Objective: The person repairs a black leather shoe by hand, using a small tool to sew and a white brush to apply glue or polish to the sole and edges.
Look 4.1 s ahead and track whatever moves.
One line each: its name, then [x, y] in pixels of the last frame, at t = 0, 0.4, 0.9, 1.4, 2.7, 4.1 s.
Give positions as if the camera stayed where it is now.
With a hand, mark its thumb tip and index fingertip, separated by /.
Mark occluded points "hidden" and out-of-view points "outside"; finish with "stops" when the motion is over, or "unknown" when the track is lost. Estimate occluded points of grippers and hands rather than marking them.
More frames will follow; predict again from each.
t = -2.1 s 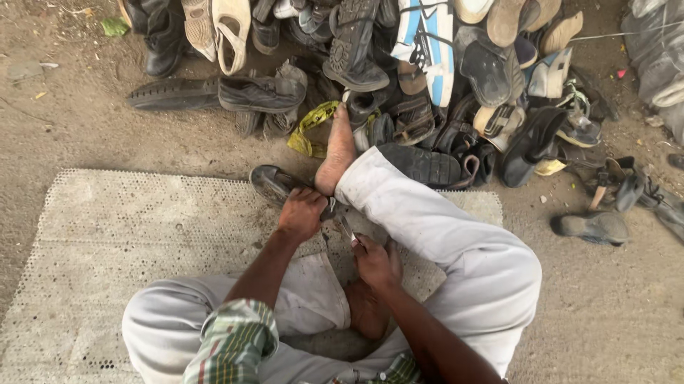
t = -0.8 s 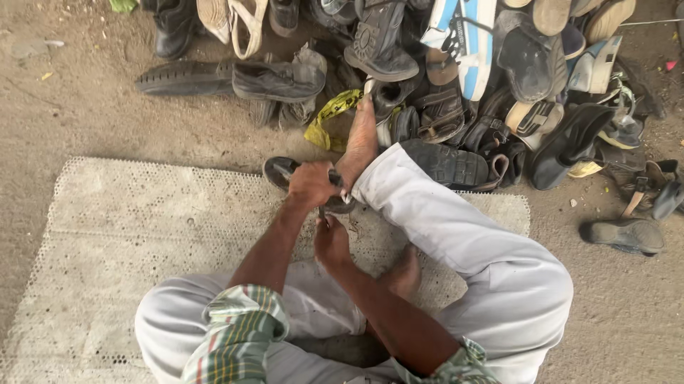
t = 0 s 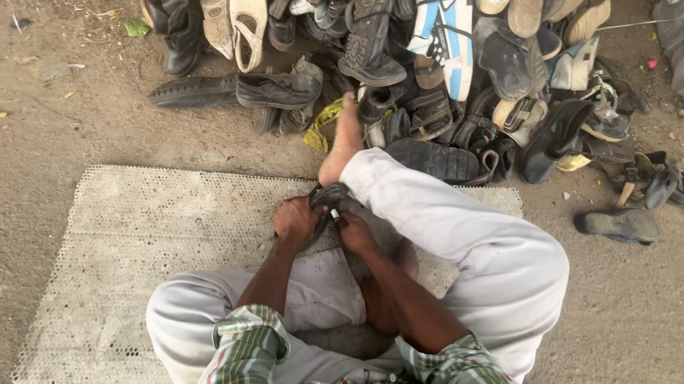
knife with pink handle: [336, 215] [343, 233] [333, 260] [334, 267] [344, 250] [315, 261]
left hand: [326, 209]/[307, 210] [325, 207]/[310, 211] [323, 204]/[307, 211] [318, 200]/[312, 202] [306, 193]/[305, 194] [287, 194]/[281, 185]
right hand: [338, 221]/[337, 218] [344, 235]/[344, 236] [340, 263]/[340, 261] [336, 271]/[335, 272] [344, 250]/[340, 256] [319, 272]/[318, 258]

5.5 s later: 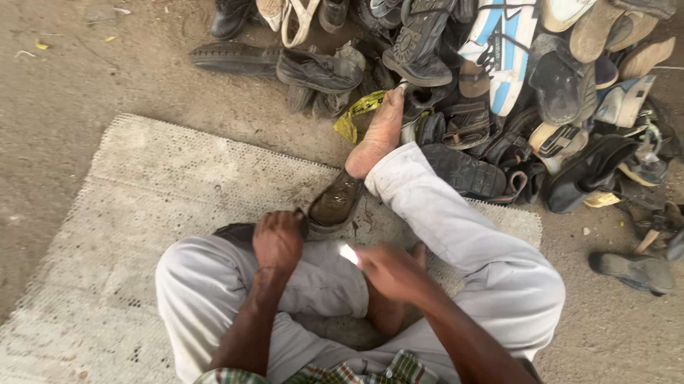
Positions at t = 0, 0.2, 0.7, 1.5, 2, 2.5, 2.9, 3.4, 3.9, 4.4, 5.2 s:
knife with pink handle: [352, 255] [358, 238] [375, 278] [371, 249] [363, 235] [356, 241] [373, 237] [402, 216] [347, 247] [362, 225] [372, 218]
worn black leather shoe: [336, 201] [331, 202] [344, 205] [342, 204] [344, 199] [362, 205] [347, 193] [235, 191] hidden hidden hidden
small black buckle shoe: [299, 98] [299, 98] [299, 98] [299, 98] [299, 98] [299, 98] [299, 98] [299, 98] [298, 99] [299, 179] [306, 184]
black lace-up shoe: [318, 70] [318, 70] [318, 70] [318, 70] [318, 70] [318, 70] [318, 70] [318, 70] [318, 70] [277, 127] [282, 123]
black leather shoe upper: [251, 230] [254, 234] [195, 215] hidden hidden hidden hidden hidden hidden hidden hidden
dirty brown insole: hidden hidden hidden hidden [342, 196] [328, 131] hidden hidden hidden hidden hidden
left hand: [300, 217]/[294, 221] [298, 219]/[291, 224] [191, 218]/[192, 217] [349, 235]/[323, 202] [342, 226]/[332, 207] [346, 189]/[345, 174] [350, 202]/[325, 188] [225, 197]/[238, 196] [303, 109]/[278, 96] [335, 231]/[335, 234] [311, 194]/[308, 182]
right hand: [359, 263]/[348, 249] [372, 261]/[364, 253] [381, 284]/[378, 271] [382, 261]/[377, 248] [374, 250]/[367, 237] [367, 260]/[364, 242] [380, 251]/[377, 239] [404, 228]/[399, 217] [362, 246]/[355, 239] [367, 237]/[361, 237] [374, 232]/[372, 221]

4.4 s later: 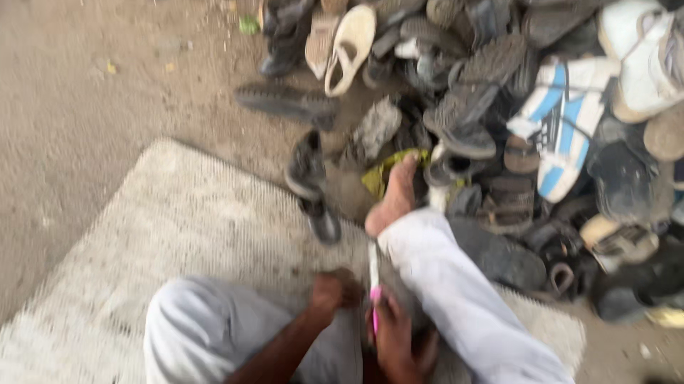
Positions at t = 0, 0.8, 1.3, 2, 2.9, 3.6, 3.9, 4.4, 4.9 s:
knife with pink handle: [375, 284] [387, 282] [358, 264] [341, 258] [327, 267] [308, 273] [308, 287] [373, 287] [372, 282]
small black buckle shoe: [320, 219] [325, 230] [326, 229] [324, 227] [328, 230] [328, 234] [341, 234] [364, 247] [367, 242]
black lace-up shoe: [306, 166] [303, 184] stops
left hand: [347, 279]/[346, 282] [327, 241]/[327, 227] [331, 238]/[333, 235] [329, 238]/[327, 231] [327, 230]/[321, 228] [326, 226]/[325, 226] [333, 241]/[328, 229] [363, 262]/[363, 254] [369, 249]/[366, 243]
right hand: [378, 299]/[372, 296] [386, 299]/[387, 285] [357, 278]/[361, 263] [346, 279]/[347, 259] [329, 274]/[325, 266] [308, 286]/[310, 277] [316, 302]/[312, 290] [369, 294]/[364, 294] [368, 293]/[366, 291]

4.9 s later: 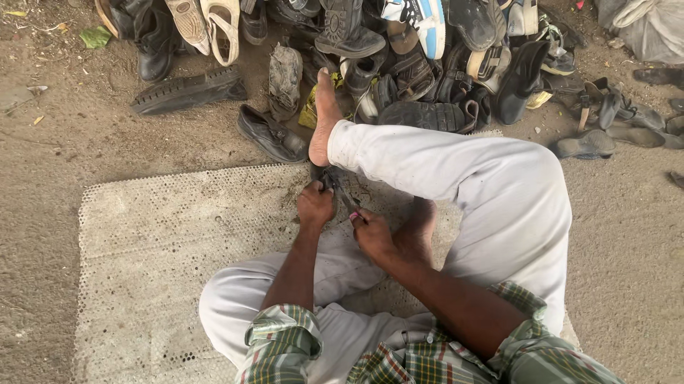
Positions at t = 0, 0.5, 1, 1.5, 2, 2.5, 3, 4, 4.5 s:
knife with pink handle: [349, 208] [343, 210] [353, 227] [361, 219] [354, 230] [366, 227] [344, 205] [343, 225] [346, 230]
small black buckle shoe: [327, 183] [327, 180] [334, 185] [346, 184] [344, 189] [346, 184] [324, 199] [321, 208] [325, 210]
left hand: [331, 189]/[325, 188] [334, 189]/[328, 190] [340, 181]/[332, 188] [340, 177]/[342, 173] [331, 186]/[336, 179] [348, 207]/[347, 206] [328, 196]/[320, 197] [319, 189]/[314, 189] [322, 191]/[317, 191]
right hand: [352, 217]/[349, 218] [349, 220]/[349, 222] [356, 232]/[355, 227] [361, 227]/[361, 227] [353, 231]/[349, 236] [368, 231]/[362, 229] [345, 204]/[345, 206] [346, 231]/[347, 231] [348, 235]/[348, 235]

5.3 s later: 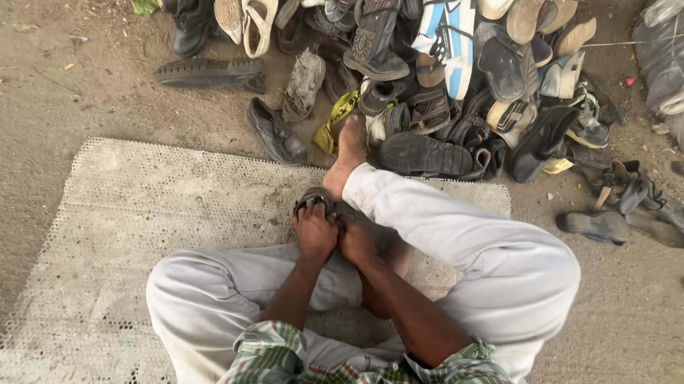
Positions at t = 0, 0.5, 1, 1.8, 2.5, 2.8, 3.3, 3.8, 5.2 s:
knife with pink handle: [338, 236] [335, 230] [332, 243] [340, 267] [346, 236] [346, 257] [322, 278] [362, 241] [361, 248]
small black buckle shoe: [316, 207] [316, 200] [319, 197] [324, 209] [330, 202] [331, 201] [336, 214] [334, 214] [339, 212]
black shoe upper with strap: hidden hidden hidden hidden hidden hidden [306, 198] [297, 206] [188, 209]
left hand: [330, 213]/[320, 205] [326, 205]/[321, 207] [321, 198]/[317, 201] [336, 238]/[325, 233] [344, 207]/[333, 208] [350, 205]/[341, 207] [322, 198]/[318, 203] [319, 213]/[313, 212] [244, 199]/[236, 202]
right hand: [338, 224]/[337, 221] [339, 238]/[338, 234] [339, 255]/[336, 257] [345, 276]/[343, 271] [346, 239]/[343, 240] [351, 265]/[350, 265] [326, 287]/[321, 288] [370, 250]/[363, 247] [373, 261]/[368, 250]

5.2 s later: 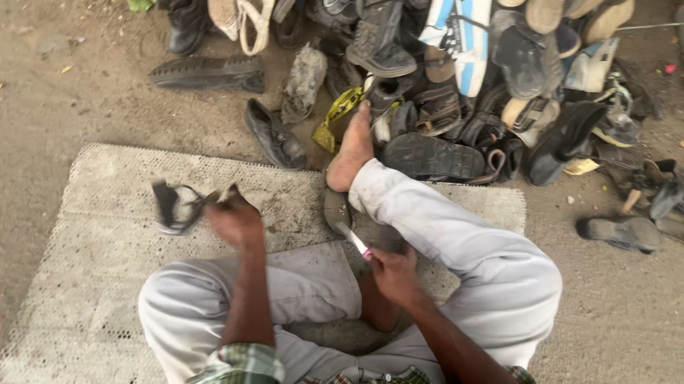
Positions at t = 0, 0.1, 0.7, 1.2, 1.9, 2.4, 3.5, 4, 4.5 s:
knife with pink handle: [359, 245] [353, 247] [355, 226] [349, 219] [360, 213] [356, 216] [340, 221] [379, 205] [361, 213]
small black buckle shoe: [337, 208] [336, 208] [331, 206] [337, 204] [331, 200] [322, 198] [328, 195] [324, 203] [179, 201]
black shoe upper with strap: [186, 206] [300, 167] hidden hidden hidden hidden hidden hidden hidden
dark grey insole: hidden hidden [331, 206] [337, 204] [330, 200] [322, 198] [248, 171] hidden hidden
left hand: [242, 194]/[234, 197] [326, 195]/[320, 199] [330, 223]/[318, 204] [349, 222]/[328, 208] [350, 219]/[327, 198] [339, 228]/[319, 199] [285, 199]/[278, 193] [318, 203]/[307, 206] [172, 208]/[159, 226]
right hand: [372, 259]/[367, 247] [368, 258]/[365, 246] [370, 250]/[368, 239] [362, 230]/[357, 221] [371, 233]/[371, 220] [362, 233]/[360, 218] [351, 236]/[344, 223] [380, 215]/[378, 205] [366, 219]/[360, 206]

